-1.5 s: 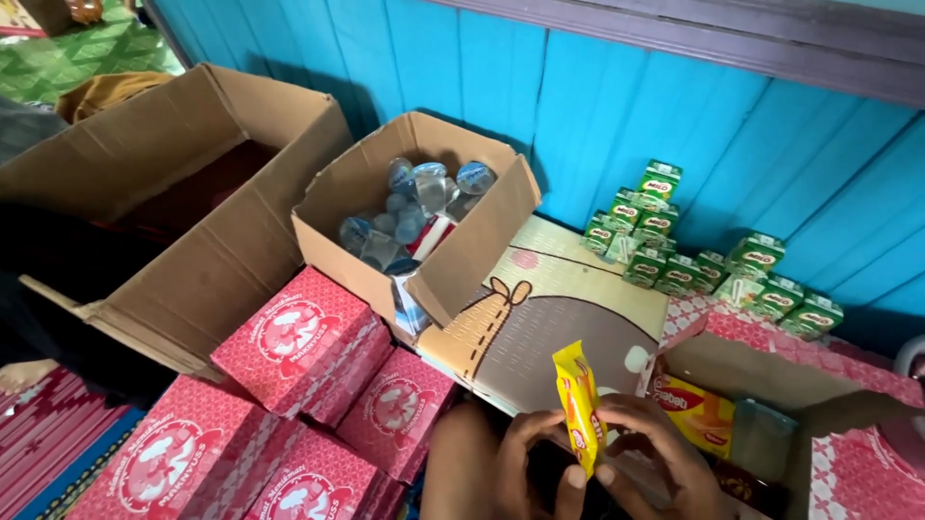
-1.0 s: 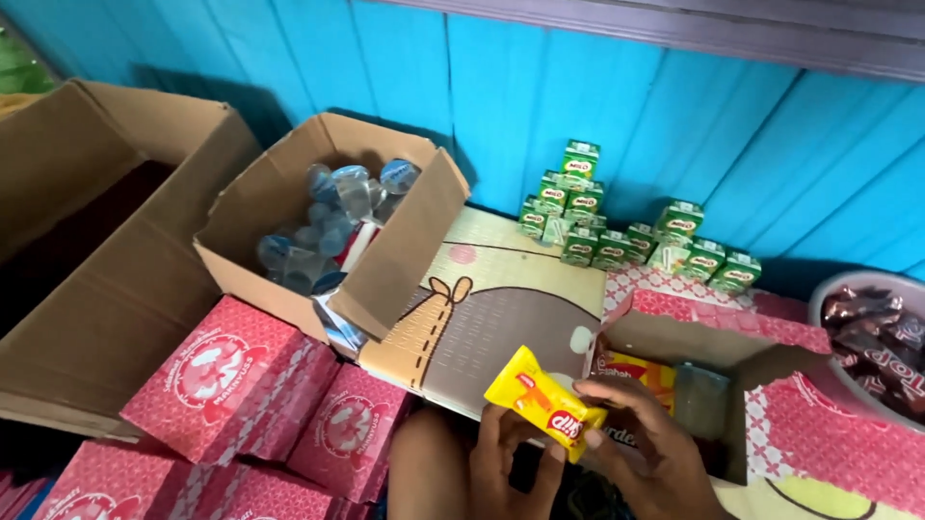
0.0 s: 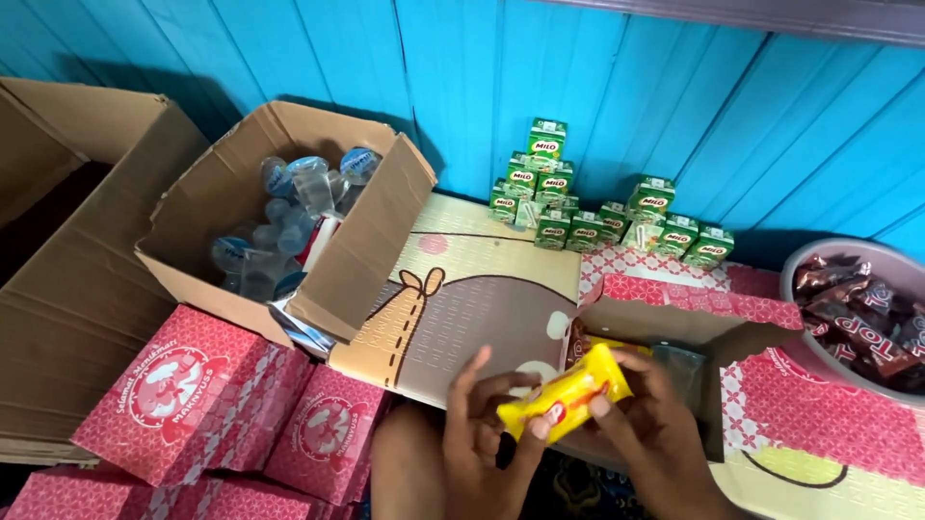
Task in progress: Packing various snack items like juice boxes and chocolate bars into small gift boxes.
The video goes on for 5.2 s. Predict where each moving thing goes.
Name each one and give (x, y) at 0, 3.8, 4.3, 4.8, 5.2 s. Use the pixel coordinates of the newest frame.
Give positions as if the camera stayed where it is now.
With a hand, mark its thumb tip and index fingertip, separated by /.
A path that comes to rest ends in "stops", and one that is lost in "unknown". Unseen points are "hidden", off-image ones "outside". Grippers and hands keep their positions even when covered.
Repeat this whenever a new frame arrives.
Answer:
yellow Siip snack packet: (565, 397) (668, 280) stops
right hand: (594, 414)/(597, 354) (665, 421)/(678, 408) (791, 421)/(785, 401) (754, 310)/(747, 312) (750, 286)/(739, 279)

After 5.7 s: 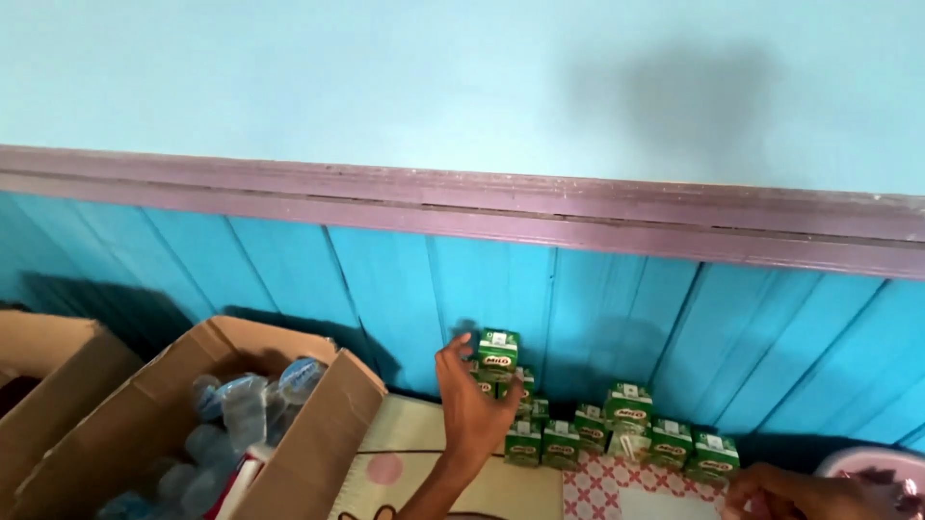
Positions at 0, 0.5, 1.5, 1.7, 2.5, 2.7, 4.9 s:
green Milo drink carton: (497, 355) (490, 356) outside outside outside outside outside
left hand: (515, 379)/(469, 335) (514, 377)/(474, 342) outside outside outside outside outside
right hand: (755, 506)/(742, 496) (826, 511)/(794, 508) outside outside outside outside outside

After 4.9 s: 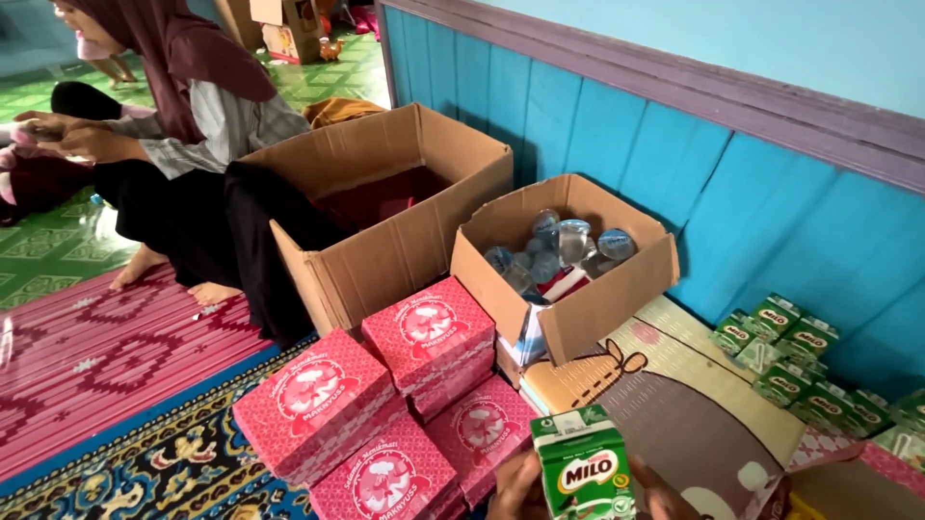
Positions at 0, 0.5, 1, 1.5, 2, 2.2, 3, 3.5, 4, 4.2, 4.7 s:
green Milo drink carton: (584, 469) (540, 475) (558, 477) (645, 472) (675, 465) (675, 465) (686, 480) (694, 477) (668, 471) (663, 475) (676, 478)
right hand: (651, 488)/(609, 447) (633, 493)/(623, 454) (643, 509)/(638, 470) outside/(699, 504) outside/(708, 496) outside/(706, 488) outside/(694, 474) outside/(696, 473) outside/(702, 502) outside/(688, 518) outside/(685, 505)

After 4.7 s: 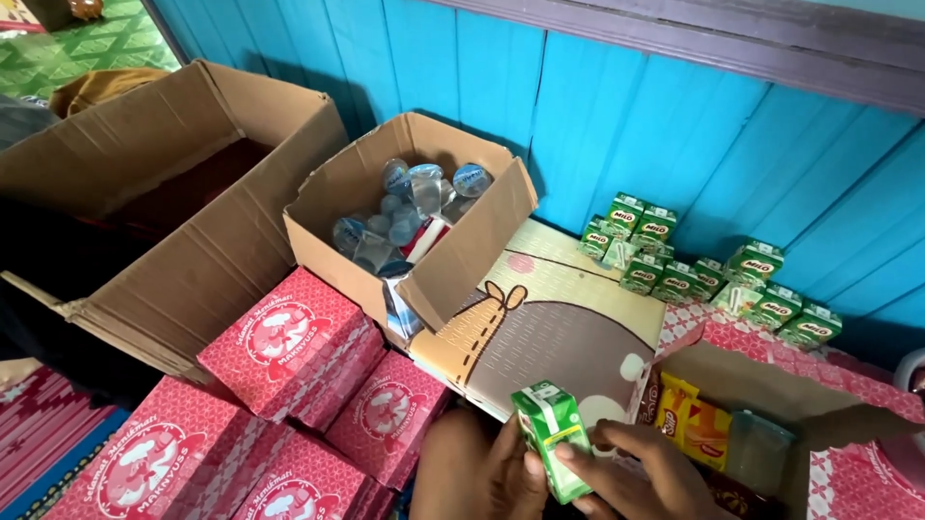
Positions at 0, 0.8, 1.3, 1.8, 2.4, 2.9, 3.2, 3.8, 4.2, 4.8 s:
green Milo drink carton: (554, 439) (560, 437) (567, 437) (586, 431) (579, 434) (587, 442) (589, 445) (609, 458) (609, 457) (655, 473)
left hand: (523, 458)/(521, 395) (541, 454)/(526, 429) (551, 472)/(560, 410) (579, 489)/(541, 407) (568, 484)/(535, 409) (579, 487)/(550, 404) (573, 484)/(548, 412) (598, 490)/(591, 458) (586, 496)/(581, 448) (633, 496)/(604, 421)
right hand: (580, 502)/(570, 458) (577, 497)/(582, 446) (575, 509)/(598, 442) (603, 485)/(609, 415) (618, 473)/(607, 417) (617, 500)/(613, 420) (605, 489)/(612, 419) (588, 486)/(584, 422) (647, 448)/(589, 417) outside/(671, 433)

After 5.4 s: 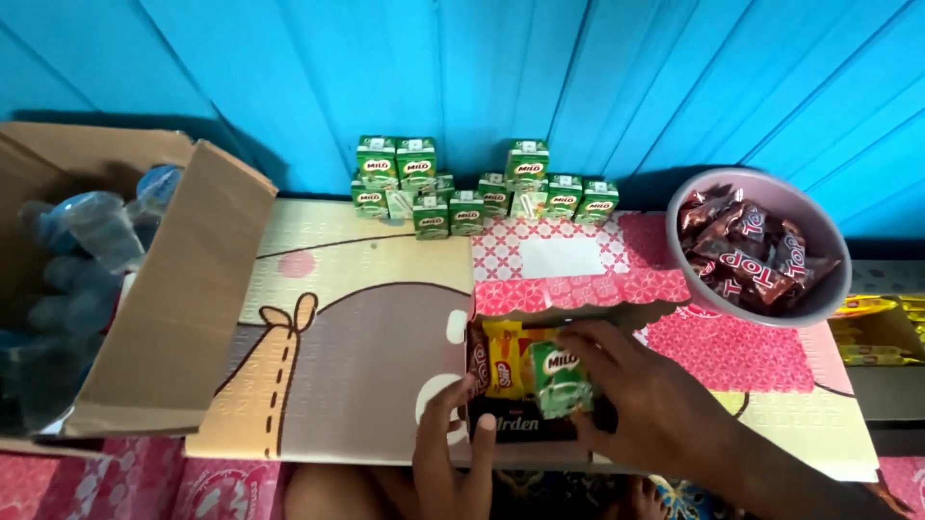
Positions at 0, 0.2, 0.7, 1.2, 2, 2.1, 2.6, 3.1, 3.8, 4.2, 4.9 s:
green Milo drink carton: (559, 377) (561, 356) (543, 353) (542, 353) (545, 352) (544, 351) (554, 348) stops
pink patterned gift box: (552, 370) (552, 370) (552, 370) (552, 370) (552, 370) (552, 370) (552, 370) (552, 370) (554, 341) (554, 345) (557, 356)
left hand: (492, 430)/(474, 384) (479, 409)/(459, 374) (468, 403)/(459, 372) (466, 404)/(462, 372) (465, 403)/(462, 375) (462, 401)/(461, 374) (460, 394)/(451, 366) (432, 355)/(427, 340) (466, 334)/(446, 308) (467, 333)/(453, 312) (466, 328)/(457, 313)
right hand: (582, 423)/(557, 339) (578, 395)/(557, 315) (558, 389)/(546, 326) (555, 385)/(552, 327) (562, 385)/(545, 322) (561, 385)/(543, 320) (604, 379)/(597, 368) (675, 363)/(678, 364) (635, 341)/(644, 300) (625, 337)/(633, 325) (634, 334)/(641, 330)

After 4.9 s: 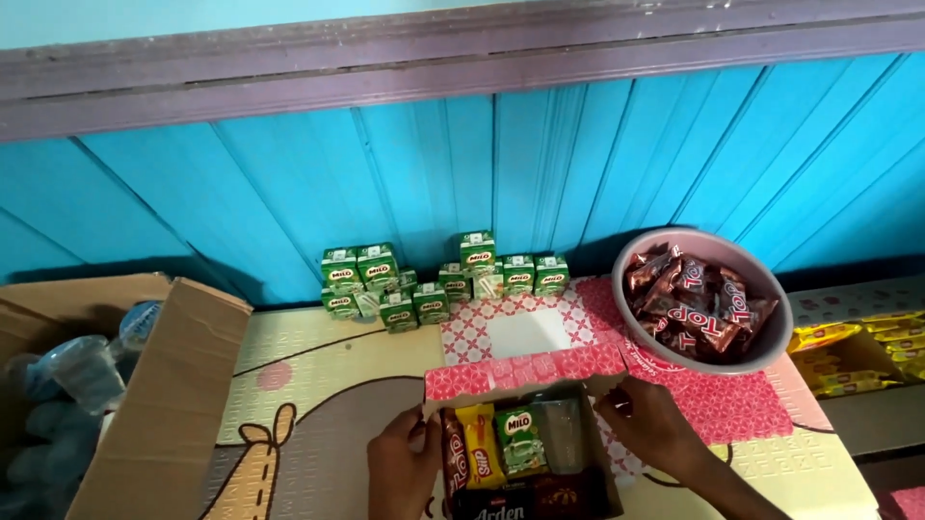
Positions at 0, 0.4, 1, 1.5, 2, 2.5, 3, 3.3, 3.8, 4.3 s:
pink patterned gift box: (523, 445) (522, 454) (530, 475) (531, 489) (522, 486) (520, 488) (519, 489) (518, 486) stops
left hand: (437, 425)/(427, 410) (434, 429)/(426, 410) (439, 451)/(437, 422) (432, 485)/(434, 435) outside/(445, 518) outside outside outside/(438, 508) outside/(449, 477) outside/(450, 476)
right hand: (601, 408)/(608, 402) (609, 410)/(602, 411) (611, 448)/(593, 395) (623, 457)/(596, 399) (617, 476)/(612, 463) (608, 519)/(610, 483) outside/(609, 487) (601, 516)/(607, 473) (589, 483)/(604, 451) (590, 483)/(604, 451)

